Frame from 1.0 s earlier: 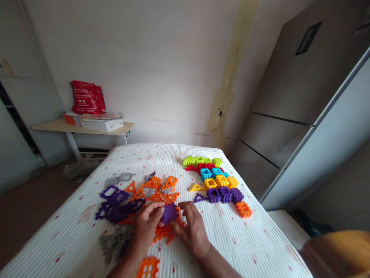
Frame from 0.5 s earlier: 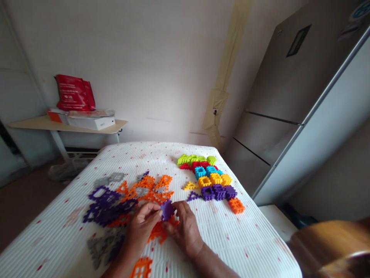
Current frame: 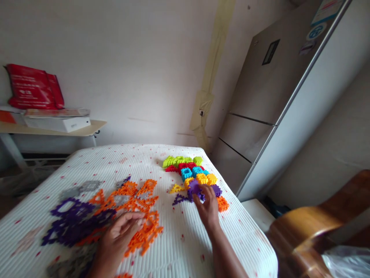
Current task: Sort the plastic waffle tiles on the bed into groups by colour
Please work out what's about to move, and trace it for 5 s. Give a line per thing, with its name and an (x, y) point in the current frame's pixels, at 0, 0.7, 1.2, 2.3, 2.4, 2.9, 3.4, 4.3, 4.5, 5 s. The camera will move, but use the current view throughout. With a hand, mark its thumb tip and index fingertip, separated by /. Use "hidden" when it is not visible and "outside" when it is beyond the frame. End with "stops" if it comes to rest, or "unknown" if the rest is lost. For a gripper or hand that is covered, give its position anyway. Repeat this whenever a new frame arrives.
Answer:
solid purple square tile: (195, 189) (217, 191) (217, 191) hidden hidden hidden hidden hidden hidden hidden
purple window-pattern square tile: hidden hidden hidden (84, 209) (85, 208) (86, 208) (81, 202) (141, 214) (144, 212) (206, 188)
left hand: (141, 219)/(140, 217) (141, 218)/(140, 217) (141, 219)/(141, 218) (85, 214)/(83, 205) (84, 214)/(83, 205) (80, 215)/(83, 202) (78, 208)/(74, 210) (140, 215)/(134, 212) (141, 215)/(135, 211) (127, 214)/(122, 207)
right hand: (197, 195)/(197, 188) (218, 192)/(218, 188) (217, 194)/(220, 187) (204, 195)/(203, 188) (201, 196)/(200, 190) (197, 199)/(194, 195) (191, 200)/(188, 196) (143, 227)/(147, 207) (143, 227)/(147, 208) (208, 188)/(209, 187)

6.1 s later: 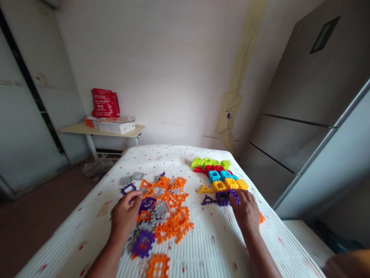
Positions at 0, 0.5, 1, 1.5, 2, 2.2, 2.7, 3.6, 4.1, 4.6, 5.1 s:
purple open square tile: (148, 203) (148, 203) (146, 194) (170, 204) (195, 198) (221, 194) (223, 197) hidden hidden hidden hidden
left hand: (140, 196)/(141, 195) (145, 208)/(148, 205) (142, 197)/(142, 195) (164, 204)/(162, 200) (170, 208)/(168, 201) (168, 207)/(166, 201) (168, 206)/(166, 201) (166, 206)/(166, 201) (113, 192)/(117, 191) (162, 176)/(158, 173) (164, 173)/(160, 172)
right hand: (233, 195)/(234, 192) (217, 201)/(214, 200) (216, 202)/(214, 202) (182, 223)/(185, 203) (199, 207)/(199, 198) (222, 199)/(223, 193) (224, 200)/(224, 202) (225, 201)/(225, 200) (213, 203)/(210, 199) (208, 206)/(204, 206) (207, 206)/(204, 207)

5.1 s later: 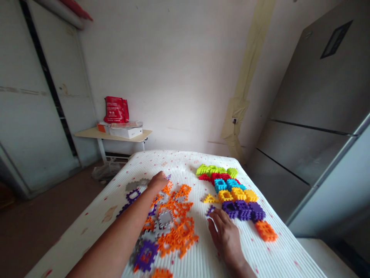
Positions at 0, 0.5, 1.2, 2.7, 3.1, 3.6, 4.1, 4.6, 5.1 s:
purple triangle tile: (168, 178) (158, 171) (175, 208) (212, 210) (212, 210) (211, 211) (210, 212) (210, 211) (215, 210)
left hand: (169, 180)/(166, 178) (158, 178)/(160, 170) (173, 205)/(174, 200) (182, 219)/(181, 208) (182, 219)/(182, 209) (182, 219)/(182, 210) (181, 220)/(182, 210) (166, 207)/(169, 205) (136, 196)/(127, 195)
right hand: (213, 218)/(209, 218) (212, 221)/(208, 219) (194, 241)/(195, 222) (211, 217)/(213, 213) (212, 216)/(212, 213) (212, 215)/(210, 214) (210, 216)/(209, 214) (210, 216)/(208, 214) (202, 220)/(199, 224)

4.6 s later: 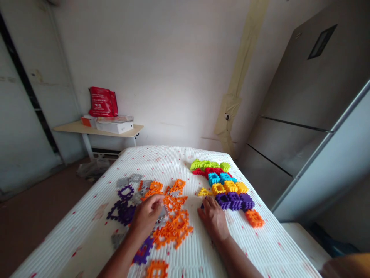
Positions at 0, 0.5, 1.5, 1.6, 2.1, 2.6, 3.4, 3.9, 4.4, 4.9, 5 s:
purple open square tile: (125, 192) (126, 192) (177, 210) (180, 213) (183, 216) (224, 196) (224, 199) (224, 199) hidden hidden hidden
left hand: (161, 202)/(163, 199) (128, 192)/(119, 192) (165, 212)/(169, 215) (167, 213)/(174, 217) (173, 217)/(178, 221) (173, 215)/(178, 212) (172, 215)/(177, 213) (170, 215)/(176, 213) (137, 199)/(139, 196) (123, 209)/(118, 206) (123, 209)/(118, 205)
right hand: (204, 208)/(202, 206) (196, 213)/(194, 216) (199, 211)/(196, 209) (199, 212)/(196, 209) (185, 230)/(187, 216) (225, 201)/(227, 198) (226, 204)/(227, 203) (226, 203)/(227, 204) (218, 205)/(216, 202) (205, 213)/(202, 212) (206, 213)/(202, 212)

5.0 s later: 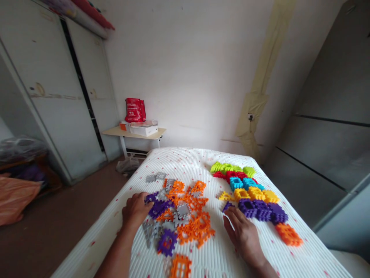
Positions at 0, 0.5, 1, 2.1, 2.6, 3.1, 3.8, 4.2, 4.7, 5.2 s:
purple triangle tile: hidden (148, 194) (202, 219) (220, 231) (221, 231) (224, 229) (228, 205) stops
purple open square tile: (151, 198) (153, 192) (193, 220) (175, 208) (175, 208) (175, 207) (175, 207) (175, 207) (175, 207) (189, 218)
left hand: (151, 202)/(147, 198) (147, 193)/(147, 188) (190, 217)/(196, 214) (175, 203)/(177, 198) (176, 203)/(177, 198) (175, 203)/(177, 197) (175, 202)/(177, 198) (175, 202)/(177, 198) (176, 202)/(178, 197) (187, 208)/(188, 201)
right hand: (228, 218)/(224, 216) (227, 218)/(222, 219) (215, 220)/(210, 224) (220, 241)/(223, 229) (222, 243)/(222, 229) (222, 239)/(222, 223) (227, 211)/(228, 205) (226, 209)/(228, 206) (224, 207)/(227, 206) (191, 235)/(193, 211)

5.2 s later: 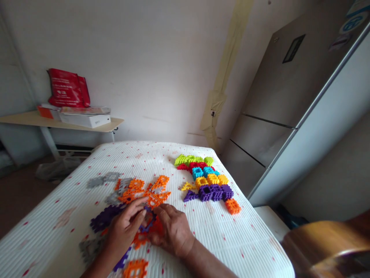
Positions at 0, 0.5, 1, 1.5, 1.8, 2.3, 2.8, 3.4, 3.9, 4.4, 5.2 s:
purple open square tile: (147, 219) (152, 217) (207, 190) (205, 191) (204, 192) hidden hidden hidden hidden hidden hidden
solid purple square tile: hidden hidden hidden hidden hidden (112, 213) (110, 208) (137, 207) (150, 212) (163, 203) (229, 192)
left hand: (144, 209)/(147, 200) (149, 210)/(149, 199) (141, 206)/(139, 196) (139, 206)/(137, 197) (121, 204)/(122, 201) (112, 216)/(111, 208) (112, 210)/(111, 203) (129, 203)/(134, 204) (140, 213)/(143, 205) (135, 207)/(143, 208) (119, 205)/(125, 201)
right hand: (148, 236)/(151, 211) (151, 232)/(152, 212) (208, 193)/(210, 188) (206, 194)/(208, 193) (204, 192)/(207, 187) (189, 204)/(187, 203) (189, 204)/(186, 206) (164, 221)/(163, 205) (146, 228)/(152, 206) (162, 218)/(168, 200) (228, 192)/(231, 188)

